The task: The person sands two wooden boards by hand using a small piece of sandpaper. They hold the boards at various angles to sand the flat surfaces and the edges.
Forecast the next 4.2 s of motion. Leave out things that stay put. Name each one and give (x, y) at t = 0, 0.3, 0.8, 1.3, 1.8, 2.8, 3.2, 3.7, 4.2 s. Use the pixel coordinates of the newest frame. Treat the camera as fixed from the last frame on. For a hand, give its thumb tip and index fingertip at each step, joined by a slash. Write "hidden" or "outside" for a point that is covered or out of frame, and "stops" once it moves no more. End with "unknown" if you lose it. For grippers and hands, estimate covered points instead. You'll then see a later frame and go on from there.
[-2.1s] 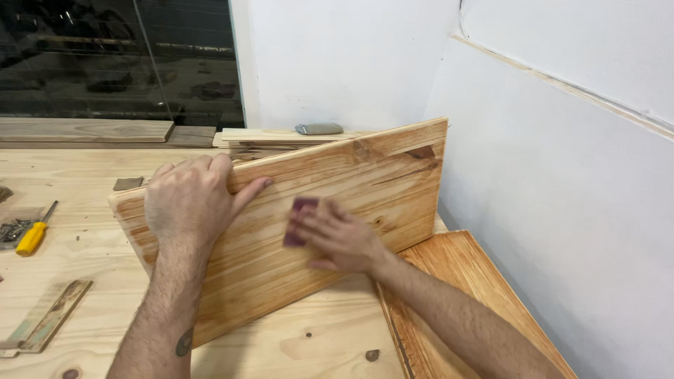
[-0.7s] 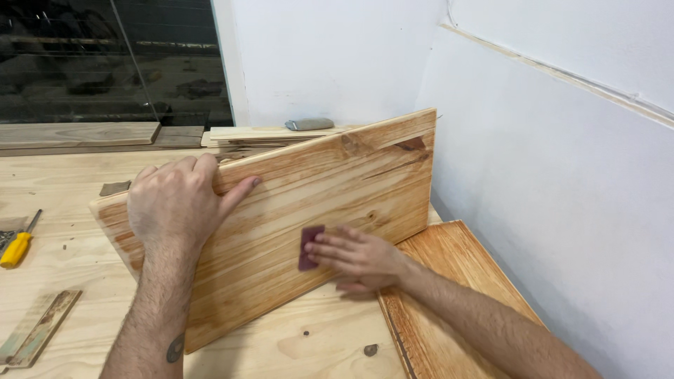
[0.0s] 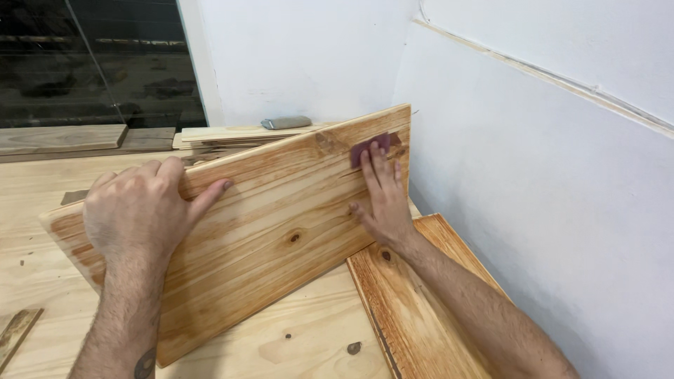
small purple sandpaper piece: (370, 149) (324, 226) (357, 205) (389, 197) (400, 196) (384, 148) (319, 175) (327, 144) (358, 136)
left hand: (230, 181)/(171, 197) (233, 180)/(170, 201) (234, 181)/(168, 202) (225, 182)/(164, 198) (223, 183)/(161, 200) (221, 184)/(160, 206) (220, 184)/(158, 204) (228, 180)/(165, 207) (227, 180)/(164, 211)
right hand: (344, 214)/(355, 163) (340, 282)/(317, 234) (348, 259)/(352, 209) (364, 221)/(392, 196) (375, 208)/(402, 194) (347, 185)/(377, 147) (302, 237)/(312, 177) (309, 209)/(318, 148) (329, 184)/(352, 132)

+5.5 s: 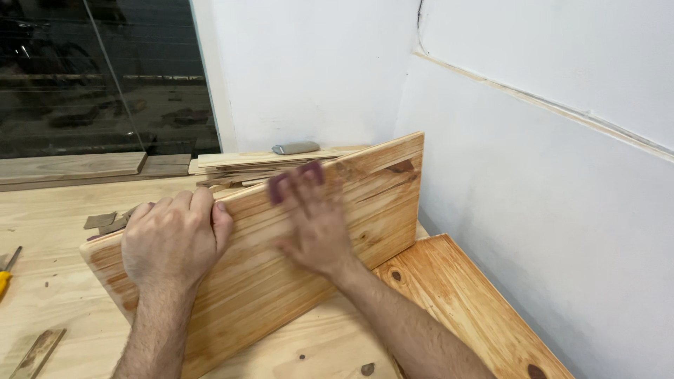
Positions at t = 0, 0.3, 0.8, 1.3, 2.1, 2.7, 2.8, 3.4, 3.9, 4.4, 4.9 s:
small purple sandpaper piece: (296, 182) (338, 179) (366, 202) (361, 220) (416, 219) (359, 223) (329, 231) (313, 201) (293, 202) (268, 202) (357, 179)
left hand: (213, 203)/(201, 219) (213, 197)/(201, 218) (216, 193)/(198, 217) (215, 192)/(194, 217) (219, 202)/(184, 224) (220, 198)/(187, 222) (222, 198)/(186, 222) (236, 193)/(198, 220) (229, 185)/(203, 206) (233, 190)/(206, 202) (230, 185)/(204, 202)
right hand: (270, 241)/(284, 180) (300, 228)/(328, 179) (332, 251)/(359, 200) (325, 264)/(351, 219) (395, 225)/(419, 219) (333, 269)/(351, 224) (313, 287)/(319, 234) (308, 240)/(302, 208) (294, 253)/(281, 213) (270, 248)/(248, 218) (342, 236)/(345, 179)

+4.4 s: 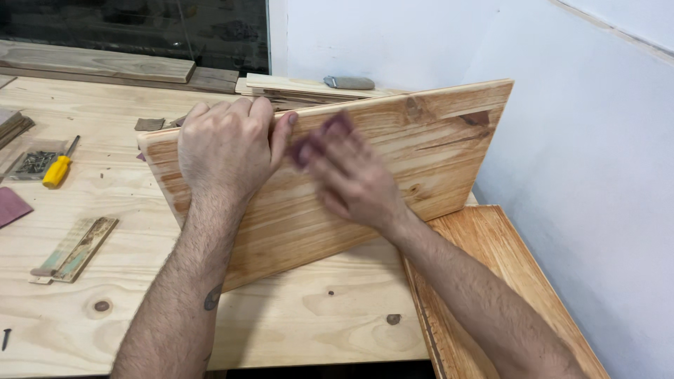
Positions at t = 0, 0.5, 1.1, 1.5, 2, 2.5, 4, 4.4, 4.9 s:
small purple sandpaper piece: (321, 139) (424, 131) (364, 232) (382, 210) (435, 205) (470, 189) (414, 159) (395, 186) (430, 206)
left hand: (288, 119)/(259, 127) (286, 112)/(256, 127) (275, 112)/(249, 133) (271, 111)/(245, 139) (268, 110)/(240, 144) (272, 117)/(244, 147) (266, 117)/(238, 150) (266, 116)/(237, 144) (260, 117)/(233, 147)
right hand: (315, 189)/(299, 153) (394, 192)/(408, 129) (388, 279)/(356, 247) (396, 276)/(365, 225) (422, 248)/(419, 202) (444, 205)/(472, 182) (376, 217)/(402, 163) (372, 245)/(382, 190) (389, 230)/(424, 203)

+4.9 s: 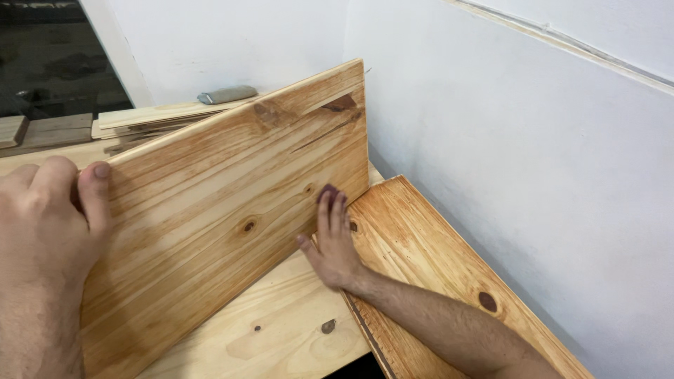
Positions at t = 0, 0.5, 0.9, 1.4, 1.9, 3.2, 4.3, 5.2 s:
small purple sandpaper piece: (331, 196) (344, 66) (355, 167) (343, 163) (305, 184) (201, 271) (238, 240) (270, 87)
left hand: (93, 162)/(68, 208) (106, 160)/(79, 202) (104, 158)/(80, 197) (102, 156)/(76, 195) (97, 148)/(72, 194) (96, 149)/(73, 174) (99, 144)/(79, 170) (99, 151)/(82, 181)
right hand: (297, 234)/(327, 195) (322, 94)/(343, 60) (334, 163)/(359, 161) (313, 187)/(343, 160) (282, 243)/(295, 184) (250, 307)/(199, 289) (242, 318)/(223, 254) (233, 165)/(257, 94)

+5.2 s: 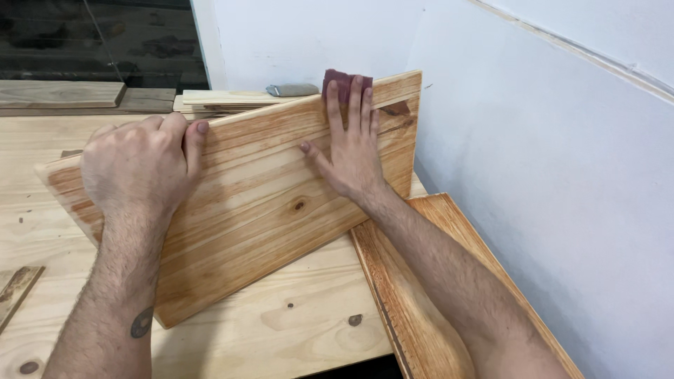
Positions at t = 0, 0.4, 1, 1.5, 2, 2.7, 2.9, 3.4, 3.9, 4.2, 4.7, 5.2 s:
pine board with dark corner patch: (255, 189) (254, 190) (248, 192) (258, 198) (259, 203) (252, 201) (251, 204) (250, 202) (253, 201) (256, 196) stops
small purple sandpaper piece: (347, 87) (365, 164) (402, 166) (333, 140) (277, 148) (331, 121) (425, 93) (301, 137) (354, 112) (323, 145) (319, 184) (348, 207)
left hand: (197, 120)/(177, 143) (194, 118)/(174, 143) (181, 129)/(158, 161) (236, 155)/(174, 182) (203, 140)/(184, 181) (201, 148)/(179, 190) (199, 150)/(174, 191) (190, 148)/(170, 194) (184, 147)/(174, 173) (218, 155)/(180, 185) (226, 132)/(178, 168) (233, 131)/(181, 171)
right hand: (300, 152)/(332, 92) (327, 204)/(358, 159) (364, 185)/(400, 162) (309, 212)/(317, 149) (266, 223)/(273, 148) (299, 190)/(328, 118) (395, 129)/(431, 88) (281, 211)/(295, 133) (308, 186)/(351, 107) (290, 207)/(318, 143) (297, 236)/(315, 184) (309, 249)/(352, 203)

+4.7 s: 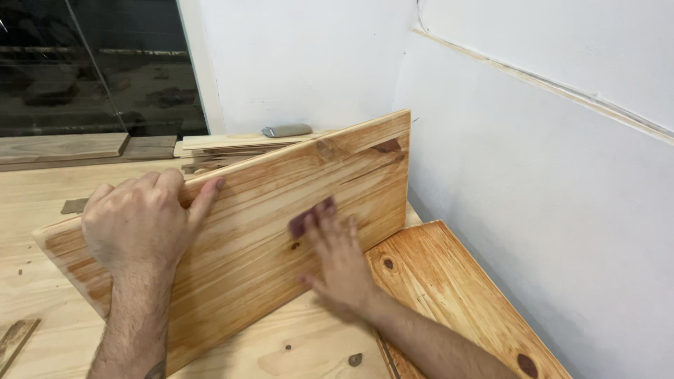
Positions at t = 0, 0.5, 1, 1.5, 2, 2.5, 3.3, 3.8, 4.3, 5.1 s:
small purple sandpaper piece: (312, 217) (341, 238) (348, 232) (325, 230) (293, 235) (267, 260) (251, 241) (237, 278) (288, 265) (359, 179)
left hand: (220, 173)/(173, 209) (226, 172)/(176, 212) (220, 172)/(173, 214) (221, 175)/(174, 214) (220, 174)/(178, 214) (210, 161)/(179, 197) (194, 154)/(174, 179) (192, 148)/(177, 176) (191, 152)/(176, 181) (195, 160)/(178, 197)
right hand: (292, 270)/(307, 217) (304, 282)/(346, 233) (317, 267)/(348, 230) (301, 291)/(317, 232) (279, 305)/(281, 243) (284, 323)/(260, 275) (227, 327)/(233, 252) (220, 373)/(219, 291) (255, 350)/(272, 273) (321, 213)/(354, 175)

